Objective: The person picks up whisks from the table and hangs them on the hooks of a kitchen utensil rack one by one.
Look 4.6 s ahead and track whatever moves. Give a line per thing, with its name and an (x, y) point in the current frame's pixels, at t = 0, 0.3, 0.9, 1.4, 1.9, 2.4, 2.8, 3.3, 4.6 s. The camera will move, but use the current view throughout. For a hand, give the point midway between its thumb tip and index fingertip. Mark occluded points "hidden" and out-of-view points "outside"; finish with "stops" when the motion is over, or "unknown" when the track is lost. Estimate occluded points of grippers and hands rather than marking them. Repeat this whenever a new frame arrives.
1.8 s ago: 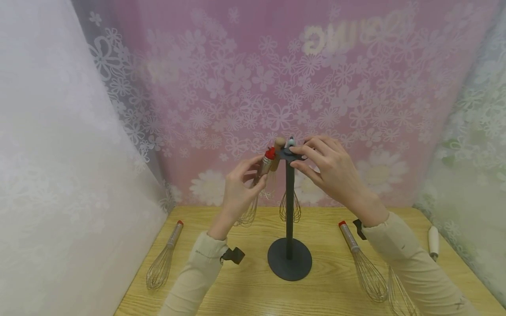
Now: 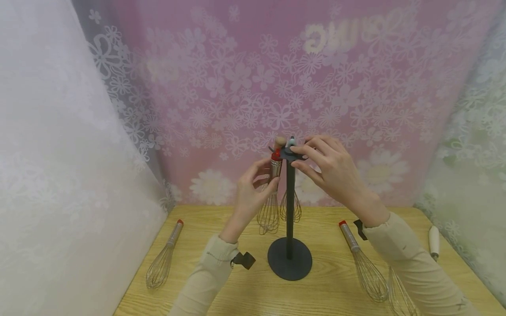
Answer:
left hand: (282, 169) (282, 169) (283, 168) (283, 169) (283, 169) (280, 168) (277, 166) (267, 169) (240, 180)

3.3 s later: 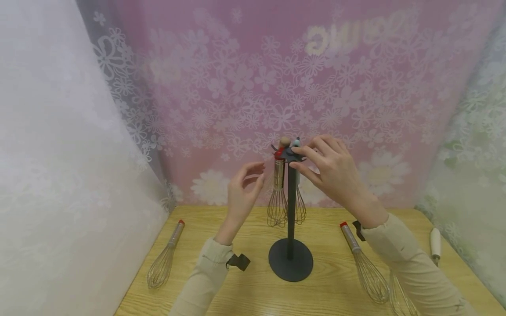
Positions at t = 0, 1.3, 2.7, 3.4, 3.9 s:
left hand: (269, 170) (241, 180) (211, 201) (194, 211) (185, 219)

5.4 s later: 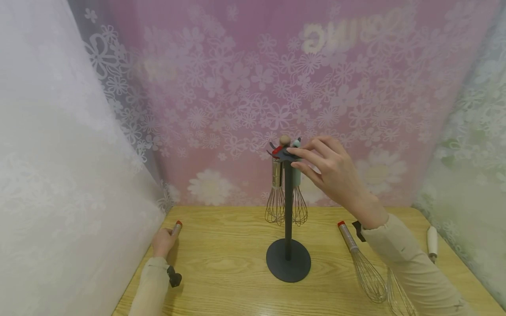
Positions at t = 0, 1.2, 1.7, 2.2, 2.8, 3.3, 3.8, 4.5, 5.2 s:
steel whisk with red cap: (165, 252) (175, 246) (182, 240) (189, 232) (195, 226) (200, 224) (207, 222) (216, 216) (225, 212)
left hand: (182, 234) (193, 225) (196, 222) (202, 215) (205, 209) (208, 206) (213, 204) (221, 198) (231, 194)

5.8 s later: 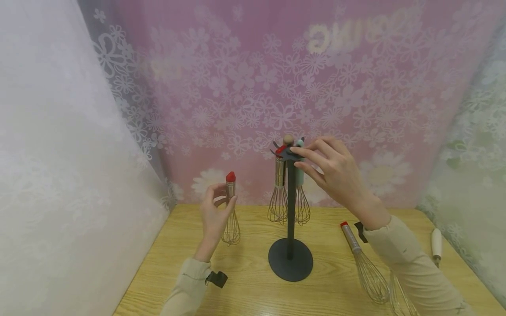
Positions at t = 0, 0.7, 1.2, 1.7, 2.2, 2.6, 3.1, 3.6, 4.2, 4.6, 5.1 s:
steel whisk with red cap: (231, 208) (237, 205) (241, 202) (245, 199) (251, 196) (253, 192) (256, 187) (251, 182) (247, 179) (252, 181) (261, 186)
left hand: (237, 190) (243, 187) (247, 185) (252, 182) (258, 178) (261, 174) (266, 169) (266, 165) (265, 164) (269, 167) (273, 169)

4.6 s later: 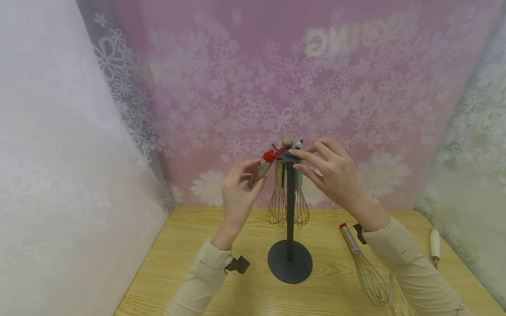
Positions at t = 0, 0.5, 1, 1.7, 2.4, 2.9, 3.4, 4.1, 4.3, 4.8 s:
steel whisk with red cap: (251, 183) (261, 188) (267, 192) (274, 195) stops
left hand: (268, 168) (272, 171) (277, 172) (283, 173) (283, 174) (283, 173) (279, 168) (284, 153) (293, 156) (299, 160)
right hand: (298, 159) (298, 158) (298, 159) (298, 158) (298, 158) (298, 158) (302, 158) (306, 158) (308, 157) (310, 156)

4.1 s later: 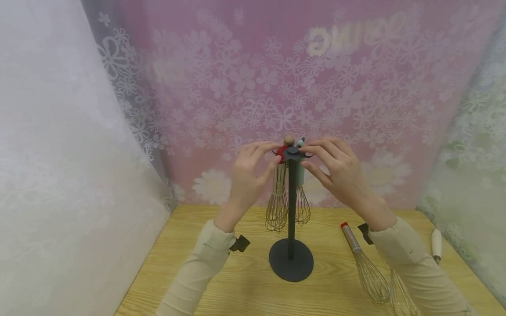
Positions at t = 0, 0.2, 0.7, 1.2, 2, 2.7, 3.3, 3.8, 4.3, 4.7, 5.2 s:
left hand: (285, 152) (295, 155) (300, 158) stops
right hand: (307, 157) (310, 156) (311, 154) (311, 152) (335, 151) (344, 169) (347, 179) (352, 186) (351, 197) (351, 205) (353, 216)

